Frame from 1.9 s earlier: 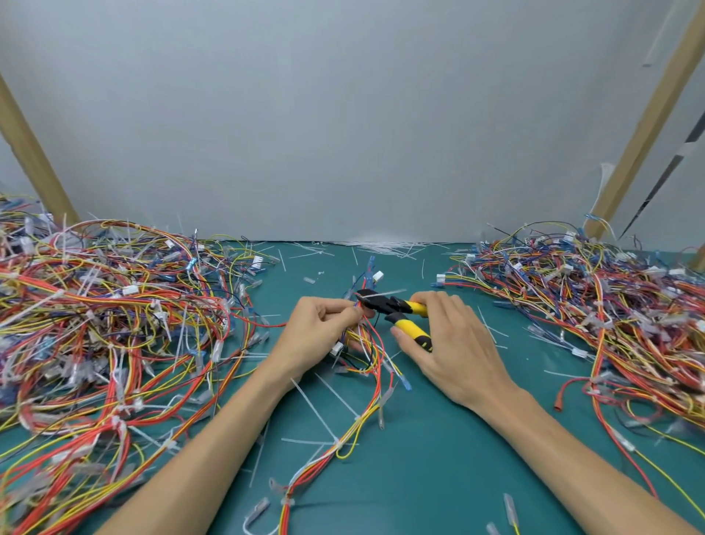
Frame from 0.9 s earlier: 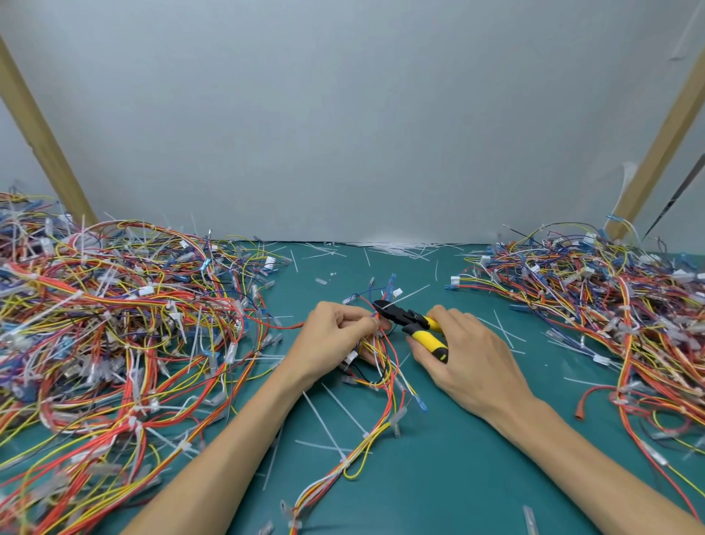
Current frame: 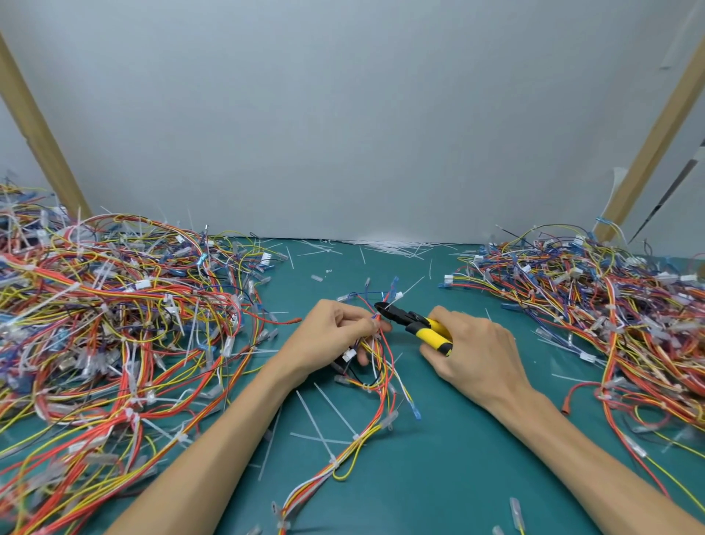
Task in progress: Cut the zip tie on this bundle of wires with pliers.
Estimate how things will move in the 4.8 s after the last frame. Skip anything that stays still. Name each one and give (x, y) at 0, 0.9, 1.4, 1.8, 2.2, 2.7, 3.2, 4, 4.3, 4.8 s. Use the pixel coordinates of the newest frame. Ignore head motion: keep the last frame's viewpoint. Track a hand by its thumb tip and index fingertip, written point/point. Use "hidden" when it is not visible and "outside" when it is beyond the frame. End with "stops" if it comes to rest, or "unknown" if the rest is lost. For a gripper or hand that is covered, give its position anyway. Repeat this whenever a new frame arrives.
yellow and black pliers: (418, 325) (453, 299) (461, 292) (489, 292) (485, 291) (476, 289) (474, 290) (473, 289) (476, 289) (470, 294)
zip-tied bundle of red and yellow wires: (383, 399) (394, 382) (386, 380) (386, 380) (389, 372) (368, 347) (370, 362) (371, 364) (370, 356) (333, 358)
left hand: (374, 326)/(384, 333) (365, 302)/(366, 287) (346, 317)/(356, 318) (364, 327)/(362, 334) (407, 362)/(359, 361) (386, 347)/(366, 342) (383, 327)/(366, 341) (382, 342)/(361, 338) (383, 319)/(354, 338) (365, 326)/(354, 320)
right hand: (424, 345)/(436, 334) (446, 312)/(455, 311) (450, 304)/(456, 301) (468, 296)/(466, 308) (474, 307)/(460, 304) (463, 314)/(453, 309) (462, 315)/(452, 308) (461, 317)/(451, 308) (465, 309)/(453, 305) (454, 305)/(456, 320)

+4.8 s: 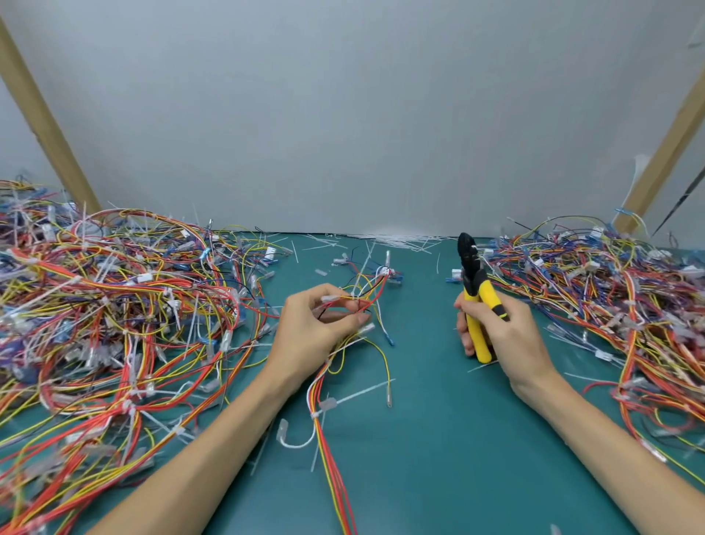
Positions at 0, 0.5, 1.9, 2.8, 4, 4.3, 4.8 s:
yellow and black pliers: (476, 288) (482, 282) (448, 297) (457, 293) (421, 316) (414, 321) (412, 329)
zip-tied bundle of red and yellow wires: (333, 353) (332, 350) (334, 353) (338, 354) (335, 354) (329, 375) (326, 383)
left hand: (367, 321)/(355, 315) (362, 309)/(353, 300) (363, 318)/(358, 327) (366, 320)/(367, 325) (360, 311)/(361, 319) (364, 315)/(365, 327) (366, 320)/(365, 330)
right hand: (459, 299)/(461, 315) (467, 303)/(456, 294) (427, 315)/(444, 336) (440, 312)/(441, 316) (431, 345)/(430, 323) (428, 352)/(422, 320) (434, 353)/(430, 341)

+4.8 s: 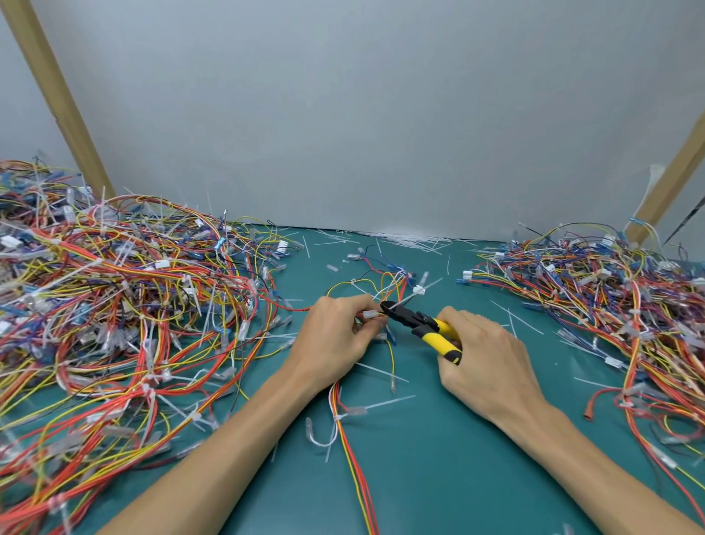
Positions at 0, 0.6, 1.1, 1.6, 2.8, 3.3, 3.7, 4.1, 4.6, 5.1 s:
zip-tied bundle of red and yellow wires: (339, 377) (366, 364) (364, 365) (363, 366) (363, 368) stops
left hand: (380, 317)/(380, 326) (388, 302)/(381, 309) (375, 315)/(378, 326) (379, 311)/(381, 326) stops
right hand: (446, 352)/(443, 340) (453, 345)/(455, 338) (444, 352)/(440, 331) (437, 350)/(449, 341) (448, 349)/(455, 345) (457, 352)/(453, 339) stops

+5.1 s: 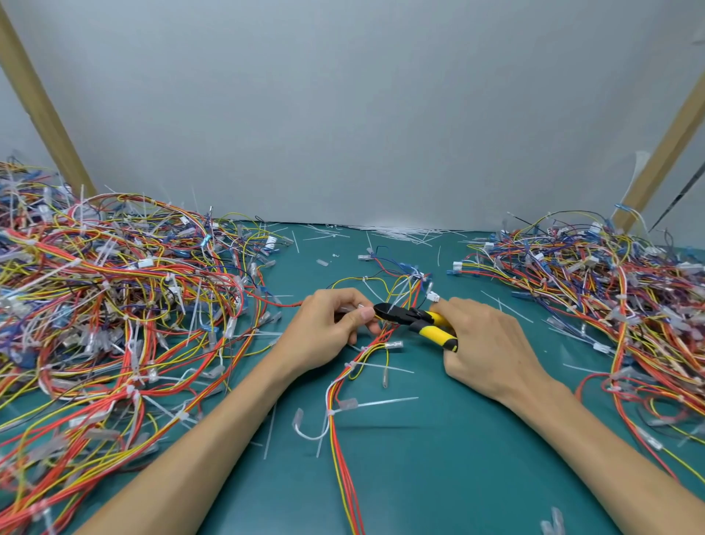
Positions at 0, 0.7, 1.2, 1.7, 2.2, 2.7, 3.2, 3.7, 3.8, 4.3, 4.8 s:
yellow and black pliers: (420, 322) (420, 322) (421, 323) (422, 323) (424, 324) (424, 325) (423, 324) (426, 324) (428, 317) (439, 300) (439, 301)
left hand: (370, 308)/(371, 324) (367, 304)/(370, 323) (369, 305)/(370, 324) (368, 306)/(369, 324) (369, 305)/(369, 323) (370, 307)/(371, 324) (370, 306)/(371, 324) (367, 304)/(370, 318) (366, 300)/(369, 314) (357, 299)/(359, 293) (374, 297)/(361, 298)
right hand: (451, 345)/(437, 325) (451, 344)/(442, 329) (451, 345)/(442, 330) (453, 345)/(447, 329) (452, 344)/(446, 330) (454, 345)/(448, 330) (453, 347)/(449, 331) (451, 341)/(444, 328) (452, 338)/(443, 324) (452, 327)/(443, 299) (453, 328)/(445, 303)

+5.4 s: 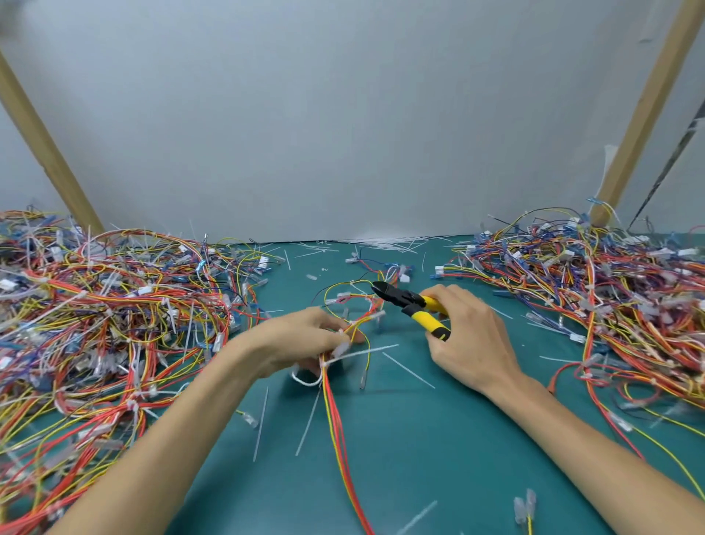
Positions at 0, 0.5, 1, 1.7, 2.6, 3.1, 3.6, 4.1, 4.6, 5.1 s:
yellow and black pliers: (414, 307) (419, 301) (418, 304) (415, 306) (409, 313) (412, 309) (408, 317) stops
zip-tied bundle of red and yellow wires: (339, 342) (336, 342) (341, 346) (342, 351) (332, 340) (334, 328) (342, 333) (347, 341) (347, 347) (354, 356)
left hand: (336, 347)/(356, 350) (346, 335)/(366, 332) (352, 329)/(363, 317) (364, 331)/(355, 323) (349, 327)/(358, 330) (344, 317)/(359, 320) (354, 310)/(361, 314) (359, 313)/(362, 314) (360, 319)/(361, 318) (365, 327)/(374, 341)
right hand: (431, 329)/(421, 305) (434, 325)/(424, 302) (433, 328)/(421, 305) (429, 331)/(419, 309) (424, 332)/(419, 311) (427, 330)/(424, 313) (425, 334)/(421, 316) (426, 340)/(419, 313) (425, 339)/(420, 324) (426, 339)/(420, 321)

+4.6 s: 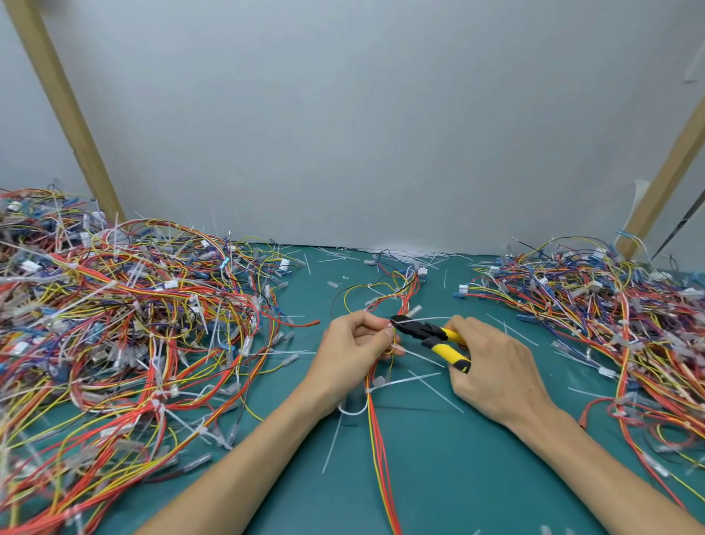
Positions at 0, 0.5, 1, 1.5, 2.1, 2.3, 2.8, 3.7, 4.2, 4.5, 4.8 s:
yellow and black pliers: (434, 338) (435, 337) (437, 336) (437, 340) (434, 337) (434, 339) (434, 336) (435, 338) (430, 348) (427, 348) (424, 349)
zip-tied bundle of red and yellow wires: (373, 362) (381, 371) (383, 381) (383, 387) (381, 386) (381, 386) (380, 377) (378, 379) (371, 384) (366, 373) (362, 373)
left hand: (389, 333)/(389, 333) (394, 342)/(402, 357) (393, 343)/(397, 359) (391, 338)/(396, 354) (388, 337)/(393, 353) (389, 338)/(393, 353) (388, 326)/(392, 349) (387, 330)/(394, 352) (402, 321)/(400, 325) (397, 319)/(392, 322) (393, 322)/(393, 338)
right hand: (452, 360)/(449, 344) (454, 360)/(449, 341) (452, 359)/(445, 334) (456, 362)/(453, 344) (455, 362)/(451, 338) (456, 363)/(451, 344) (452, 357)/(451, 344) (450, 356)/(454, 347) (454, 368)/(448, 351) (461, 373)/(445, 348) (464, 369)/(442, 342)

